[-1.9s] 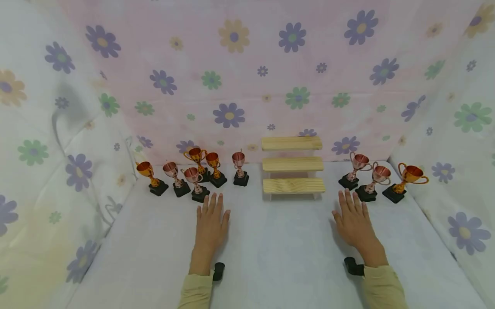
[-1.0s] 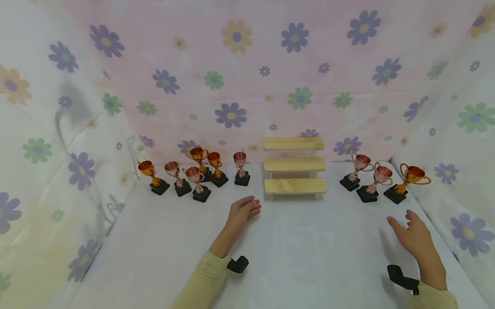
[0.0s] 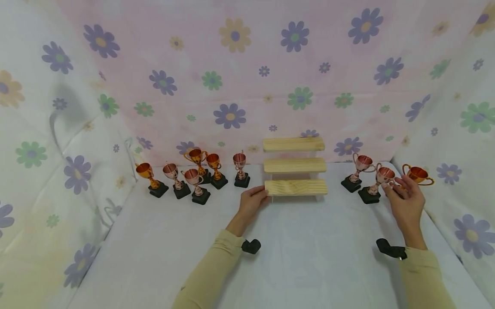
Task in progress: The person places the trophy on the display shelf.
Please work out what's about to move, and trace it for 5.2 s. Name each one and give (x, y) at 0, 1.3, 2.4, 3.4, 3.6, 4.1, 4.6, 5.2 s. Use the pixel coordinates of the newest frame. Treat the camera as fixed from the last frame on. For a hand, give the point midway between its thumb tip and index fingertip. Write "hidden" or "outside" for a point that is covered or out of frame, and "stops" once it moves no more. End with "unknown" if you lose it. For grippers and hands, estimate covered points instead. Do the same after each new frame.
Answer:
rose-gold trophy with black base: (377, 185) (376, 186) (373, 192) (338, 178) (325, 170) (300, 140) (288, 125) (277, 126)
right hand: (389, 178) (375, 174) (372, 180) (336, 167) (322, 160) (296, 129) (284, 114) (273, 115)

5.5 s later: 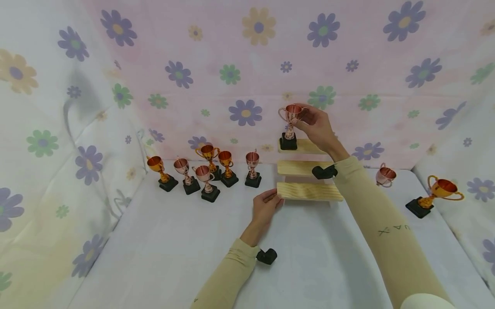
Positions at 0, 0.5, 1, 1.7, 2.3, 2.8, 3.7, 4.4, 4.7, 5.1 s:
right hand: (287, 115) (285, 115) (285, 115) (346, 124) (400, 146) (395, 168) (372, 174) stops

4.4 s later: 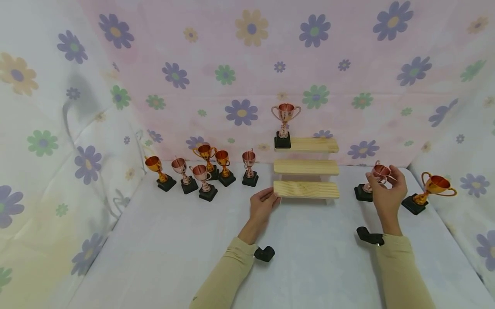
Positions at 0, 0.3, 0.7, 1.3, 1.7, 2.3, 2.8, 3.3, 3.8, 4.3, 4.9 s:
rose-gold trophy with black base: (372, 183) (370, 182) (368, 183) (365, 177) (358, 166) (340, 144) (325, 136) (314, 130) (309, 127) stops
right hand: (372, 169) (372, 169) (369, 169) (365, 164) (358, 154) (341, 133) (327, 122) (313, 116) (308, 112) (306, 111) (311, 116)

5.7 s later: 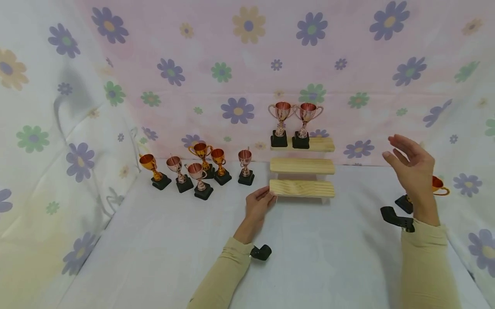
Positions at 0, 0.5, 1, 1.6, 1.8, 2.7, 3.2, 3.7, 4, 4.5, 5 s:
gold trophy with black base: (421, 194) (421, 194) (421, 194) (418, 192) (417, 192) (402, 186) (382, 181) (368, 167) (361, 160) (351, 151) (344, 140)
right hand: (383, 144) (416, 178) (426, 190) (418, 183) (415, 181) (400, 175) (383, 170) (366, 159) (360, 151) (351, 141) (344, 128)

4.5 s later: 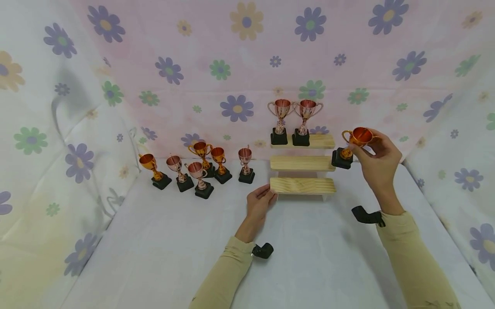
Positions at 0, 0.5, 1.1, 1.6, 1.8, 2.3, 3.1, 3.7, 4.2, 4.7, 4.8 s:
gold trophy with black base: (352, 148) (344, 136) (334, 123) (328, 123) stops
left hand: (268, 188) (268, 187) (268, 188) (268, 188) (268, 188) (268, 188) (262, 190) (222, 208) (179, 202) (145, 185) (140, 180)
right hand: (351, 137) (344, 124) (333, 110) (326, 109) (325, 109) (325, 112) (341, 153) (331, 185) (329, 187) stops

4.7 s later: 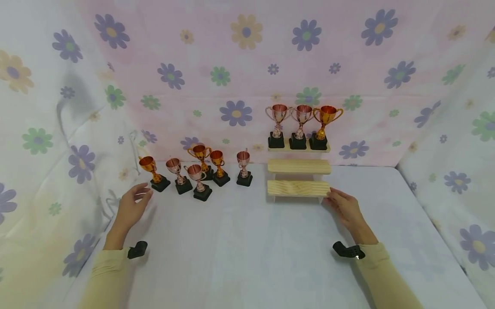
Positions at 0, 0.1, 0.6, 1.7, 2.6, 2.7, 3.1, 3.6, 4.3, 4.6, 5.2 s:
gold trophy with black base: (154, 173) (154, 173) (154, 173) (154, 176) (147, 183) (148, 188) (161, 199) (193, 202) (251, 192) (273, 187) (303, 167)
left hand: (145, 187) (140, 181) (133, 163) (145, 165) (137, 170) (137, 173) (152, 186) (188, 187) (247, 178) (272, 173) (301, 153)

